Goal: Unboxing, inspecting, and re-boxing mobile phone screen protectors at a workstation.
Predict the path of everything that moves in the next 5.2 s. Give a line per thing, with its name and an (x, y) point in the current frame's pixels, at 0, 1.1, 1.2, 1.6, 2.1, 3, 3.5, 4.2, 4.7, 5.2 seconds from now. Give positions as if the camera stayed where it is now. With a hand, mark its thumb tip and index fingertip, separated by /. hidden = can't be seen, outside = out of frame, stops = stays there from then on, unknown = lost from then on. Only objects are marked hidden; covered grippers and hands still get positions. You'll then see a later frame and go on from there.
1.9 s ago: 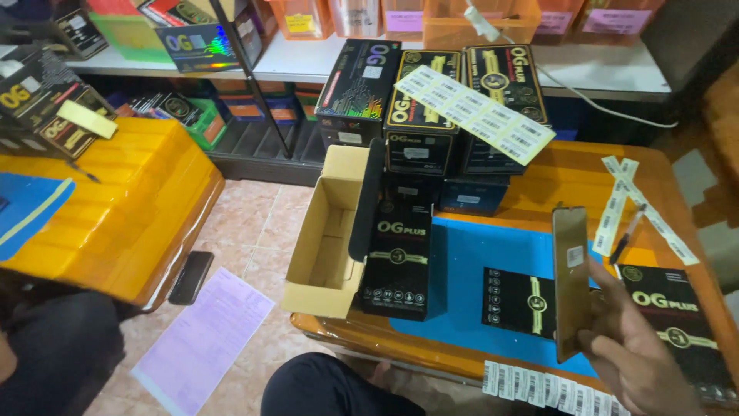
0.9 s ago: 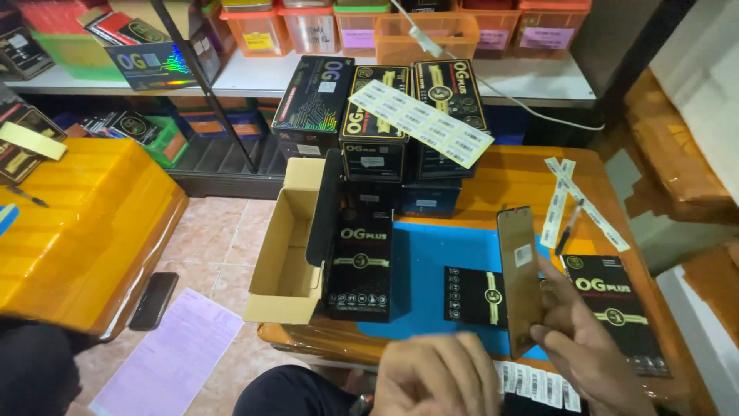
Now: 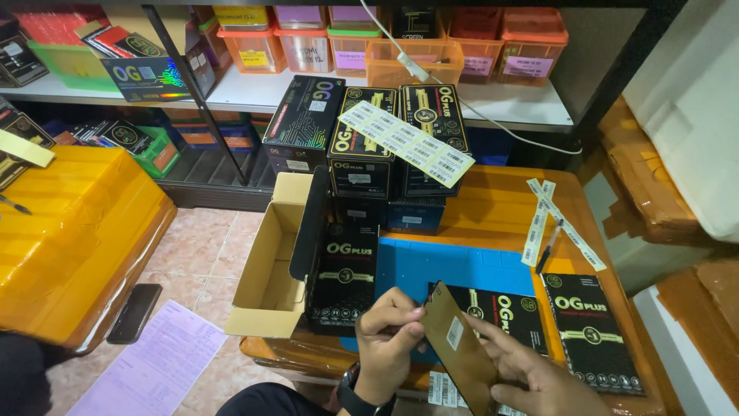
phone screen with gold back: (464, 352) (442, 311) (437, 309) (432, 309) (431, 312) (434, 317) (438, 320) stops
left hand: (420, 323)/(421, 315) (433, 330)/(420, 267) (429, 327)/(413, 266) (434, 334)/(410, 273) (443, 340)/(414, 276) (447, 345)/(416, 279) (451, 355)/(418, 285) (454, 355)/(418, 287) (460, 359)/(422, 291) (453, 355)/(418, 286)
right hand: (483, 379)/(468, 317) (523, 318)/(508, 297) (527, 323)/(521, 296) (475, 353)/(480, 342) (474, 352)/(478, 343) (475, 348)/(482, 340) (481, 349)/(488, 343) (482, 349)/(489, 338) (486, 346)/(491, 344) (493, 351)/(496, 346)

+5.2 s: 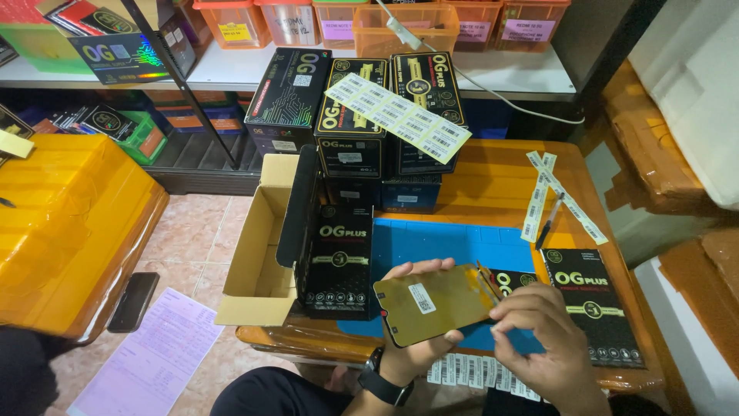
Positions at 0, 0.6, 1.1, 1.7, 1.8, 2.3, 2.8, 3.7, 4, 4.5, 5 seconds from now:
phone screen with gold back: (435, 304) (436, 295) (433, 293) (441, 295) (442, 295) (452, 293) (460, 290) (528, 275) (536, 287) (534, 292) (522, 278)
clear film printed OG Plus: hidden hidden hidden hidden hidden hidden hidden (528, 275) (536, 287) (534, 292) (514, 286)
left hand: (451, 340)/(412, 269) (442, 326)/(410, 257) (431, 322)/(403, 251) (435, 325)/(416, 255) (423, 323)/(417, 256) (397, 322)/(420, 254) (399, 275)/(438, 273) (482, 317)/(489, 325) (487, 323)/(494, 319) (491, 334)/(498, 317) (485, 326)/(490, 316)
right hand: (493, 331)/(496, 327) (529, 318)/(550, 304) (517, 315)/(518, 276) (485, 320)/(471, 284) (487, 318)/(471, 285) (502, 306)/(481, 276) (494, 309)/(482, 278) (574, 279)/(568, 268) (610, 274)/(609, 260) (605, 276)/(614, 269) (522, 293)/(528, 288)

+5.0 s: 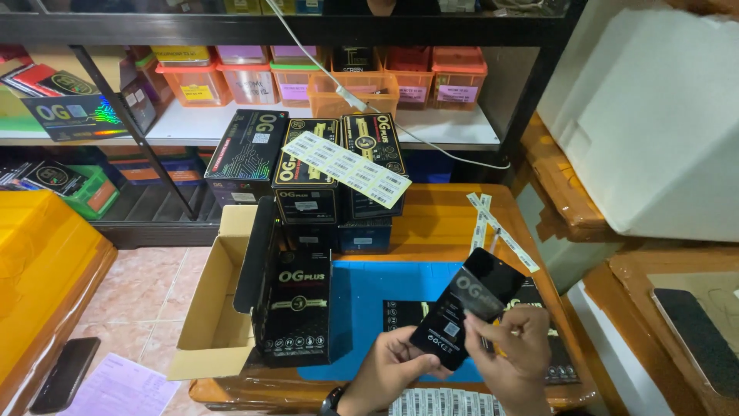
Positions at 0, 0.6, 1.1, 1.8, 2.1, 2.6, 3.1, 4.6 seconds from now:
phone screen with gold back: (468, 309) (420, 274) (430, 280) (451, 291) (452, 293) (452, 293) (459, 303) (466, 309)
clear film printed OG Plus: (461, 317) (391, 351) (458, 380) (485, 347) (485, 344) (485, 354) (477, 329) (466, 309)
left hand: (439, 356)/(444, 347) (416, 329)/(419, 322) (417, 333)/(422, 315) (426, 349)/(431, 330) (427, 349)/(431, 335) (430, 351)/(433, 334) (432, 348)/(440, 333) (430, 346)/(437, 341)
right hand: (468, 322)/(471, 317) (379, 413)/(387, 410) (544, 396)/(549, 386) (543, 330)/(540, 338) (546, 329)/(539, 330) (546, 335)/(547, 342) (542, 323)/(548, 316) (543, 299)/(542, 284)

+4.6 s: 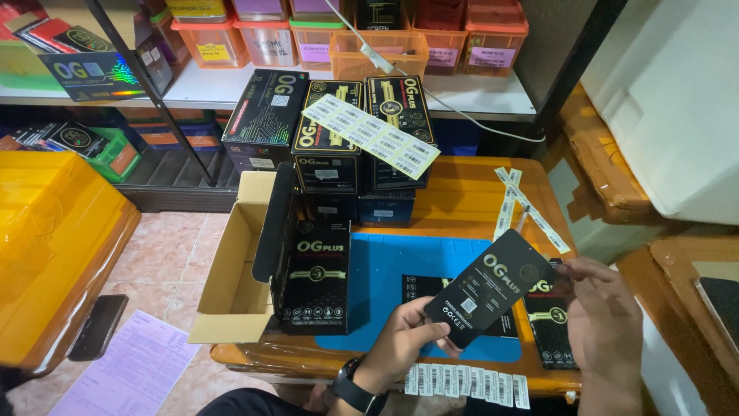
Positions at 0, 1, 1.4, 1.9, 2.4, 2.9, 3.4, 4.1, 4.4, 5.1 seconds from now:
phone screen with gold back: (491, 289) (494, 310) (494, 320) (499, 335) (505, 333) (506, 332) (514, 334) (521, 339) (522, 339) (460, 266)
clear film printed OG Plus: (491, 289) (495, 310) (494, 319) (497, 335) (500, 327) (504, 310) (510, 312) (516, 321) (520, 324) (460, 266)
left hand: (451, 325)/(458, 319) (430, 313)/(442, 335) (430, 312)/(441, 330) (441, 318)/(451, 340) (443, 319)/(454, 342) (440, 311)/(447, 333) (450, 319)/(446, 342) (459, 330)/(464, 344) (457, 325)/(463, 341) (440, 308)/(438, 293)
right hand: (576, 283)/(576, 267) (574, 302)/(565, 289) (571, 322)/(568, 314) (563, 314)/(557, 314) (567, 300)/(559, 300) (572, 293)/(564, 294) (587, 292)/(577, 293) (597, 301)/(593, 300) (603, 310)/(597, 309) (535, 319)/(522, 305)

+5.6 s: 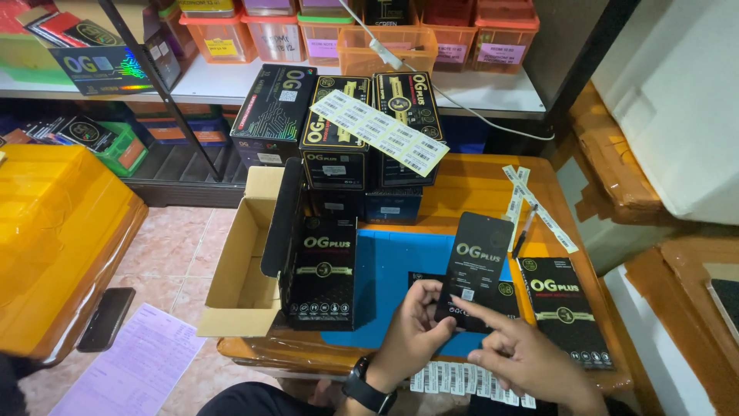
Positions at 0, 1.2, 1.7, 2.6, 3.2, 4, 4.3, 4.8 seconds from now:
phone screen with gold back: (473, 273) (472, 273) (472, 277) (475, 289) (456, 327) (458, 329) (466, 309) (449, 281)
clear film printed OG Plus: (473, 273) (472, 273) (472, 277) (475, 289) (456, 327) (458, 329) (466, 309) hidden
left hand: (457, 318)/(454, 293) (462, 324)/(453, 294) (463, 325)/(458, 296) (458, 316)/(454, 311) (420, 291)/(431, 278) (412, 287)/(434, 284) (405, 285)/(423, 261) (439, 307)/(451, 268)
right hand: (471, 355)/(456, 296) (476, 311)/(466, 294) (483, 305)/(468, 306) (488, 313)/(473, 298) (475, 347)/(458, 345) (477, 350)/(462, 352) (482, 333)/(466, 326) (455, 319)/(454, 274)

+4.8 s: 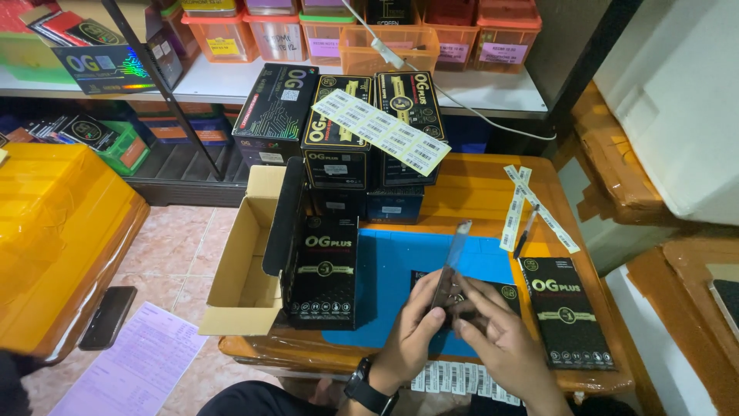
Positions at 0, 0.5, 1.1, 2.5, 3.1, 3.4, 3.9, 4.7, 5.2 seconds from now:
phone screen with gold back: (450, 281) (417, 261) (414, 263) (431, 270) (461, 291) (467, 299) (471, 305) (474, 331) (463, 346)
left hand: (440, 306)/(452, 268) (418, 311)/(424, 259) (424, 326)/(421, 260) (441, 319)/(435, 265) (447, 347)/(459, 284) (458, 346)/(471, 293) (467, 351)/(481, 302) (459, 331)/(461, 276) (455, 342)/(476, 293)
right hand: (456, 319)/(454, 273) (444, 337)/(427, 316) (454, 333)/(433, 317) (454, 323)/(447, 283) (479, 319)/(462, 289) (483, 315)/(468, 286) (507, 306)/(492, 275) (511, 301)/(494, 280) (499, 306)/(478, 287)

